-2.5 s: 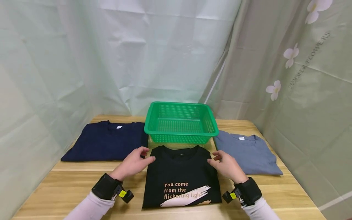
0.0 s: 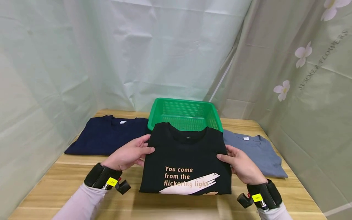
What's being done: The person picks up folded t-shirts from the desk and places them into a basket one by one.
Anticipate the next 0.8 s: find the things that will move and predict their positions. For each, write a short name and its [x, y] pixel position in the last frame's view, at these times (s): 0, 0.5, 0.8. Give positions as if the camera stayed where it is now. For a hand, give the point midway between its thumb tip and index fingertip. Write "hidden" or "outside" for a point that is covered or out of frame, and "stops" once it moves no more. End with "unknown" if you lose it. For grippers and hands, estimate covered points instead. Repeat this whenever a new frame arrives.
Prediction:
black printed t-shirt: [186, 159] [187, 145] [186, 134]
left hand: [148, 142] [150, 132] [150, 122]
right hand: [211, 152] [210, 137] [208, 128]

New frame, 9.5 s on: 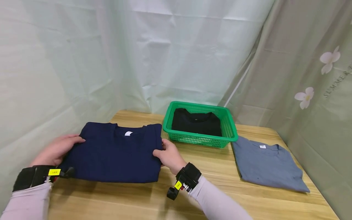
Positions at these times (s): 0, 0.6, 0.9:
navy blue t-shirt: [117, 153] [126, 142] [138, 138]
right hand: [147, 148] [159, 134] [170, 131]

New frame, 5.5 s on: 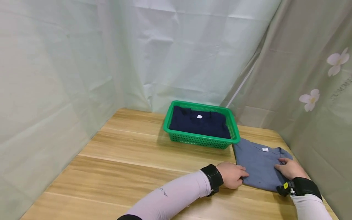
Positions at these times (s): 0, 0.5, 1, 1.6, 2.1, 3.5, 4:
gray-blue t-shirt: [265, 166] [263, 171] [262, 178] [262, 187] [266, 188] [280, 187] [279, 174]
left hand: [240, 179] [239, 186] [237, 194] [236, 202] [231, 174] [244, 173] [238, 159]
right hand: [273, 163] [273, 168] [273, 174] [273, 183] unknown

